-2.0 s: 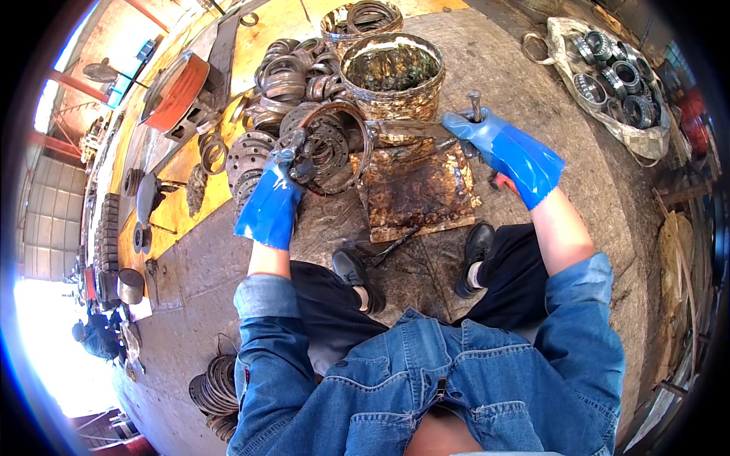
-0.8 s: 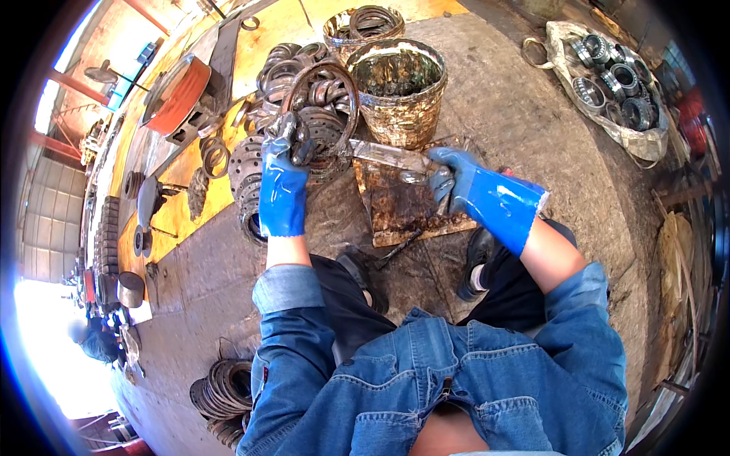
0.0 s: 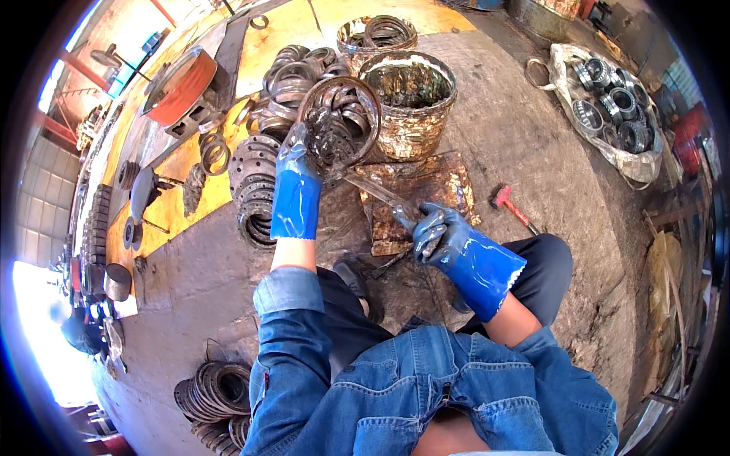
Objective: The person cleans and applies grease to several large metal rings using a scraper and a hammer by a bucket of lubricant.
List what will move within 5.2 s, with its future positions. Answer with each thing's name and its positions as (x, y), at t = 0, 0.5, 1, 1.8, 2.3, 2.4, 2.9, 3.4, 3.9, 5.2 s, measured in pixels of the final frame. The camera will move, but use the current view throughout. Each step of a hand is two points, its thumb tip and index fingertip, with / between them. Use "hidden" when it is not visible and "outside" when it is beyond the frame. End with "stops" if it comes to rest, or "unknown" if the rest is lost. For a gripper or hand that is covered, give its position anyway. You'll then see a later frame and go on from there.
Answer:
large rusty metal ring: (339, 122) (319, 126) (321, 134) (333, 140) (325, 136) (330, 133) (336, 131) (359, 144) (358, 156) (340, 135)
flat metal scraper with a long bolt: (388, 199) (437, 106) (442, 147) (412, 153) (386, 176) (401, 156) (421, 127) (404, 126) (411, 138) (424, 147)
left hand: (299, 126)/(314, 115) (288, 135)/(285, 124) (296, 130)/(298, 121) (297, 131)/(307, 125) (289, 130)/(300, 122) (286, 130)/(299, 122) (283, 127)/(300, 116) (312, 121)/(327, 114) (312, 127)/(324, 120) (300, 124)/(307, 117)
right hand: (423, 203)/(396, 210) (438, 115)/(439, 119) (457, 148)/(460, 147) (435, 166)/(433, 158) (424, 166)/(416, 170) (437, 153)/(426, 158) (460, 135)/(457, 138) (453, 133)/(445, 131) (448, 132)/(442, 133) (454, 155)/(450, 151)

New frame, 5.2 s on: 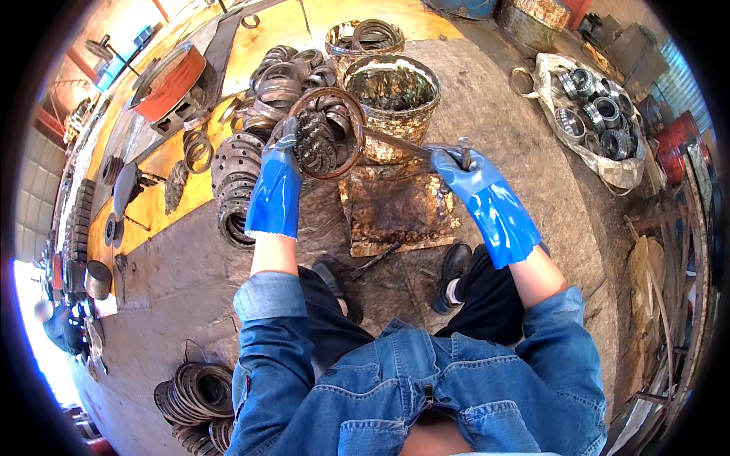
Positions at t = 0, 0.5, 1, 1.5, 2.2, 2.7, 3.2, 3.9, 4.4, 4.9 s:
large rusty metal ring: (326, 133) (316, 130) (326, 133) (335, 129) (306, 131) (310, 126) (314, 127) (336, 132) (307, 129) (310, 128)
flat metal scraper with a long bolt: (408, 147) (402, 154) (402, 136) (382, 177) (391, 121) (417, 127) (386, 154) (363, 176) (403, 149) (365, 175)
left hand: (288, 120)/(295, 114) (277, 120)/(289, 116) (283, 120)/(292, 113) (295, 124)/(299, 114) (265, 129)/(280, 120) (271, 129)/(279, 118) (271, 126)/(285, 117) (292, 125)/(308, 118) (260, 127)/(277, 118) (257, 128)/(276, 115)
right hand: (437, 155)/(434, 152) (430, 156)/(425, 159) (434, 143)/(426, 142) (404, 184)/(397, 179) (426, 137)/(413, 139) (426, 144)/(432, 138) (409, 155)/(413, 166) (384, 167)/(393, 173) (442, 142)/(437, 142) (414, 156)/(405, 159)

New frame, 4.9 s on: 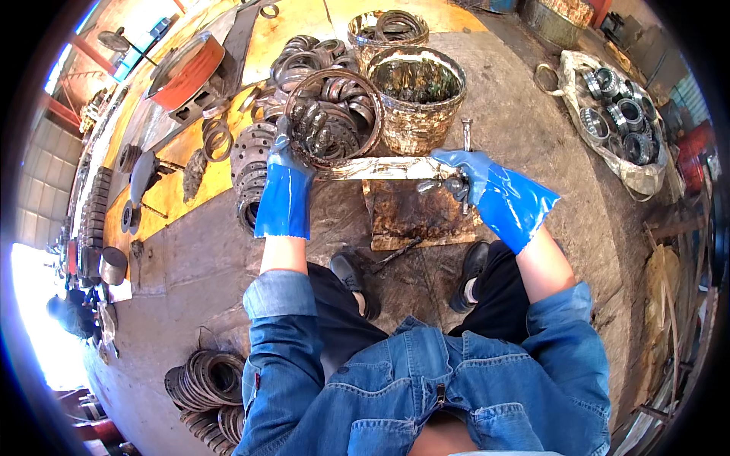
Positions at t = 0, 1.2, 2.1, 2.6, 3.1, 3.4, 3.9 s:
large rusty metal ring: (333, 117) (368, 120) (363, 160) (364, 148) (351, 142) (342, 125) (335, 115)
flat metal scraper with a long bolt: (390, 169) (426, 122) (425, 153) (435, 132) (432, 136) (438, 148) (417, 157)
left hand: (278, 116)/(298, 103) (335, 121)/(333, 112) (362, 139)/(357, 134) (338, 121)/(341, 114) (312, 121)/(323, 116) (291, 110)/(309, 112) (283, 107)/(305, 112)
right hand: (442, 151)/(432, 154) (463, 132)/(455, 137) (454, 154)/(452, 164) (463, 142)/(461, 154) (464, 140)/(467, 159) (466, 139)/(458, 145) (449, 151)/(437, 163)

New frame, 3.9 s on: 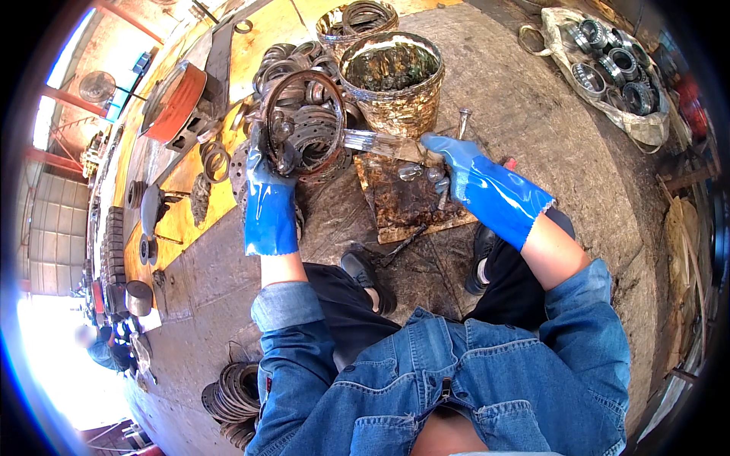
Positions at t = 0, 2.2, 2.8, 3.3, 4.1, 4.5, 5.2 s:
large rusty metal ring: (305, 123) (310, 127) (289, 134) (297, 127) (299, 133) (334, 125) (365, 117)
flat metal scraper with a long bolt: (395, 147) (365, 175) (396, 154) (362, 164) (408, 119) (389, 119) (388, 113)
left hand: (254, 127)/(275, 128) (268, 127)/(279, 118) (237, 140)/(252, 132) (245, 141)/(256, 127) (251, 136)/(264, 123) (274, 140)/(293, 127) (375, 148)/(370, 137)
right hand: (425, 135)/(417, 149) (406, 172)/(392, 179) (438, 143)/(429, 153) (418, 146)/(404, 162) (431, 121)/(429, 111) (443, 114)/(441, 121) (427, 107)/(415, 115)

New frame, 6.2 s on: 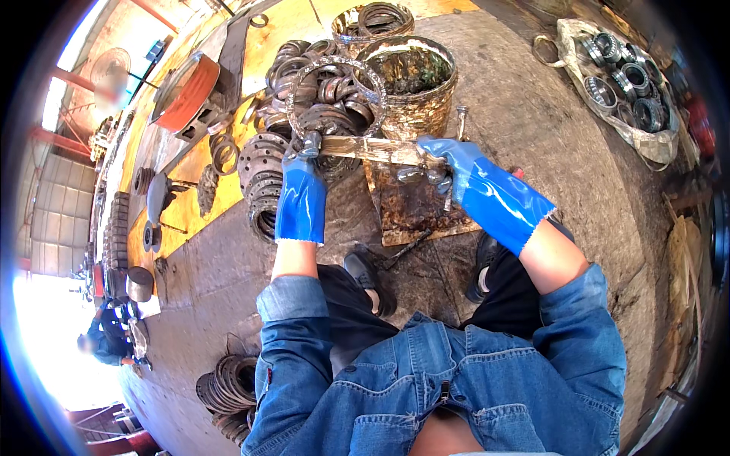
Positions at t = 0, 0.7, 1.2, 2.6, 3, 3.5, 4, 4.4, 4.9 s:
large rusty metal ring: (338, 103) (336, 105) (324, 119) (364, 181) (364, 208) (365, 216) (358, 193) (341, 163) (343, 145)
flat metal scraper with a long bolt: (380, 150) (385, 163) (386, 147) (425, 163) (418, 177) (410, 186) (393, 115) (451, 98) (427, 104)
left hand: (312, 135)/(313, 126) (321, 137)/(310, 125) (315, 141)/(303, 135) (318, 201)/(331, 174) (322, 217)/(335, 191) (318, 217)/(331, 191) (355, 191)/(345, 172) (333, 176)/(323, 163) (323, 155)/(321, 144)
right hand: (422, 140)/(415, 145) (400, 186)/(400, 179) (406, 186)/(410, 162) (470, 182)/(440, 164) (473, 194)/(442, 183) (466, 198)/(434, 189) (431, 142)/(424, 122) (469, 101)/(460, 101) (466, 121)/(456, 119)

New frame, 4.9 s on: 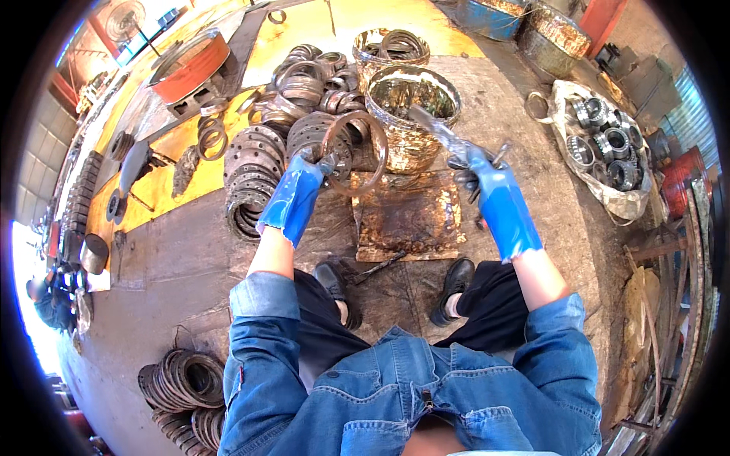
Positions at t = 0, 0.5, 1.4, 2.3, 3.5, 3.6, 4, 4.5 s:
large rusty metal ring: (355, 153) (361, 154) (367, 152) (364, 154) (328, 122) (334, 122) (342, 126) (341, 139)
flat metal scraper with a long bolt: (443, 133) (370, 181) (404, 142) (401, 149) (387, 178) (385, 180) (405, 163) (409, 156)
left hand: (335, 157)/(333, 147) (330, 165)/(333, 155) (341, 162)/(338, 150) (340, 167)/(338, 156) (311, 142)/(309, 132) (314, 141)/(312, 131) (319, 144)/(317, 134) (314, 147)/(309, 138)
right hand: (474, 155)/(463, 152) (411, 224)/(389, 190) (414, 194)/(414, 156) (420, 169)/(410, 159) (413, 183)/(405, 184) (411, 185)/(404, 187) (419, 193)/(419, 187) (434, 197)/(423, 173)

